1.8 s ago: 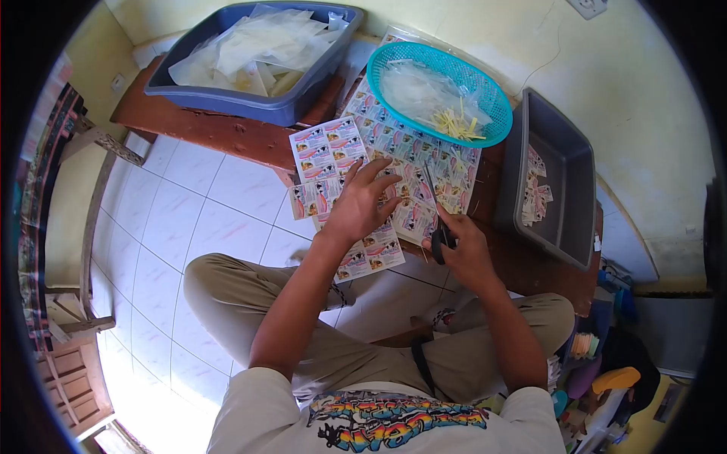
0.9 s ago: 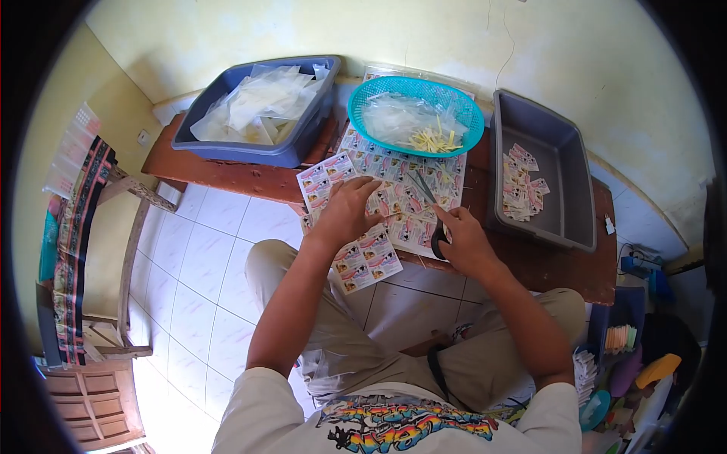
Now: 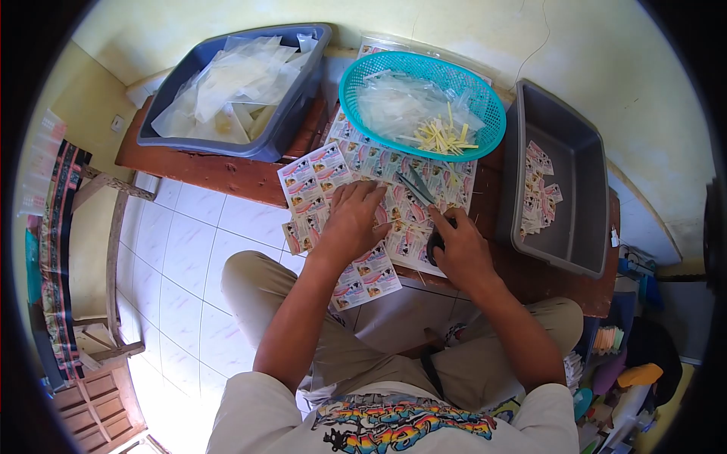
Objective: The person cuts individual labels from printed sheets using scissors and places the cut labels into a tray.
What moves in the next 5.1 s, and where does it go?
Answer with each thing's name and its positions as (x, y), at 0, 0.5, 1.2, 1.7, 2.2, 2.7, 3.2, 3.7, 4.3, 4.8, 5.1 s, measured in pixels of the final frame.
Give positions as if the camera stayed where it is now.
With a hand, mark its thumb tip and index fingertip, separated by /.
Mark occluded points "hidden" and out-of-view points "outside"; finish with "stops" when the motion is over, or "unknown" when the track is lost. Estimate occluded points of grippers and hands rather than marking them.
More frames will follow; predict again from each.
black-handled scissors: (433, 212) (447, 211) (450, 215) (454, 269) stops
small strip of printed labels: hidden hidden hidden (413, 227) (427, 221) (428, 217) (427, 221) (428, 219) (425, 213) (425, 208) (425, 207)
left hand: (384, 227)/(383, 187) (418, 224)/(415, 186) (411, 224)/(415, 189) (410, 238)/(428, 206) (411, 243)/(435, 210) (419, 238)/(426, 201) (414, 237)/(428, 201) (409, 229)/(425, 202) (409, 222)/(414, 193) (415, 225)/(419, 197) (415, 226)/(418, 200)
right hand: (439, 249)/(433, 209) (450, 246)/(446, 207) (447, 250)/(448, 212) (438, 224)/(440, 193) (446, 221)/(445, 205) (451, 218)/(452, 206) (449, 222)/(447, 204) (442, 224)/(445, 215) (435, 225)/(440, 218) (440, 220)/(441, 202) (440, 222)/(443, 205)

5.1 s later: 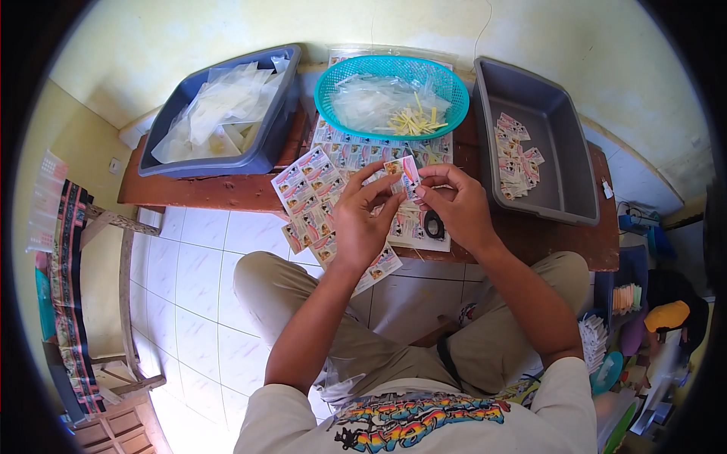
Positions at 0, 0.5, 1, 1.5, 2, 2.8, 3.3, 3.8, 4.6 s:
black-handled scissors: (431, 211) (431, 211) (431, 211) (433, 200) (436, 197) (439, 205) (437, 225) (436, 222) (433, 219)
small strip of printed labels: (403, 179) (405, 178) (403, 180) (396, 181) (412, 179) (386, 178) (399, 171) stops
left hand: (398, 198)/(395, 173) (403, 200)/(402, 176) (399, 201)/(398, 175) (391, 199)/(387, 174) (406, 195)/(403, 169) (382, 192)/(376, 169) (390, 185)/(385, 165) (397, 189)/(391, 169) (397, 188)/(389, 168)
right hand: (420, 190)/(420, 175) (423, 193)/(422, 176) (423, 193)/(420, 176) (436, 214)/(436, 190) (442, 229)/(440, 194) (446, 246)/(442, 194) (432, 268)/(432, 204) (430, 266)/(432, 199) (425, 263)/(429, 197)

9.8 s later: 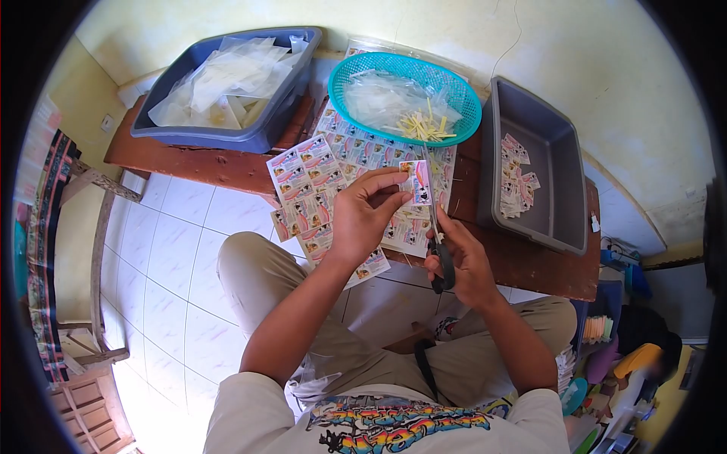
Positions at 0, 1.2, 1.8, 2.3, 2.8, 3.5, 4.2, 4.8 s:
small strip of printed labels: (415, 183) (416, 186) (416, 185) (416, 186) (414, 185) (414, 184) (428, 197) (427, 193)
left hand: (406, 195)/(405, 176) (410, 198)/(408, 177) (409, 199)/(408, 179) (410, 198)/(409, 179) (406, 199)/(406, 180) (407, 195)/(406, 171) (410, 194)/(422, 175) (412, 193)/(426, 181)
right hand: (421, 263)/(434, 205) (421, 259)/(434, 203) (420, 260)/(435, 204) (419, 260)/(435, 203) (425, 250)/(440, 202) (438, 246)/(438, 209) (446, 212)/(447, 185) (438, 192)/(438, 182)

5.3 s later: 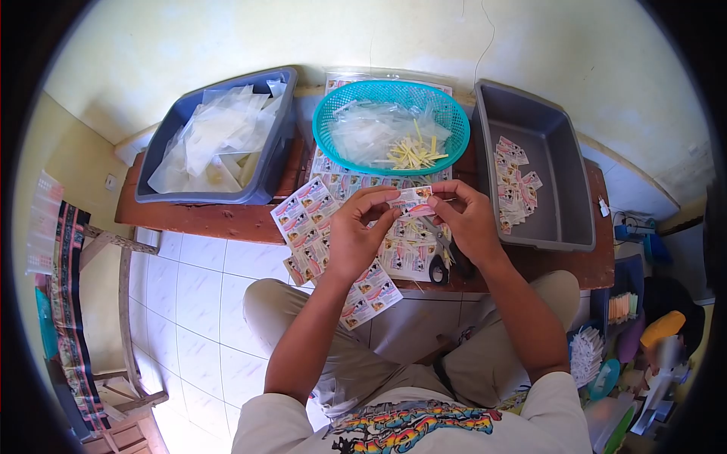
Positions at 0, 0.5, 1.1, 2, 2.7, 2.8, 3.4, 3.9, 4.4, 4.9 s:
black-handled scissors: (438, 244) (438, 244) (438, 244) (444, 247) (456, 251) (454, 252) (447, 252) stops
small strip of printed labels: (410, 202) (412, 207) (408, 208) (413, 221) (399, 208) (400, 207) (404, 211) stops
left hand: (398, 213)/(397, 192) (408, 225)/(406, 197) (408, 227)/(409, 199) (414, 237)/(415, 213) (402, 225)/(398, 200) (404, 225)/(397, 199) (407, 226)/(404, 200) (409, 227)/(407, 201) unknown
right hand: (429, 202)/(429, 192) (431, 205)/(430, 191) (446, 208)/(441, 196) (451, 267)/(446, 232) (444, 289)/(450, 227) (444, 290)/(449, 225) (440, 293)/(441, 229) (441, 287)/(443, 224) stops

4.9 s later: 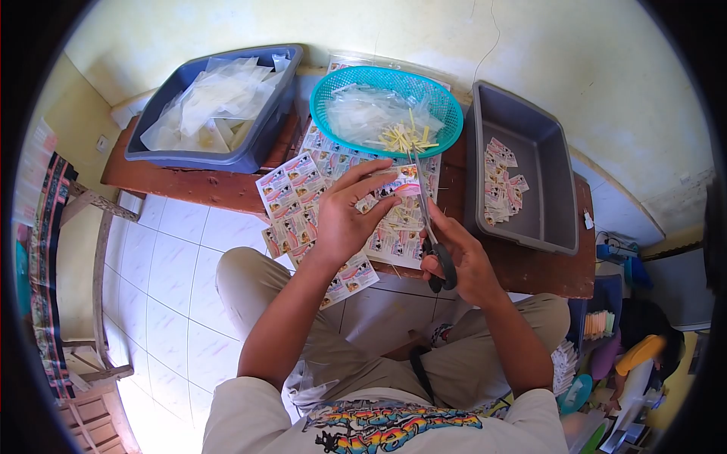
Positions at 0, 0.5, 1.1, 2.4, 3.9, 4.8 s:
right hand: (419, 265)/(427, 202) (419, 264)/(427, 203) (419, 262)/(428, 203) (416, 264)/(428, 202) (415, 267)/(420, 216) (423, 260)/(419, 223)

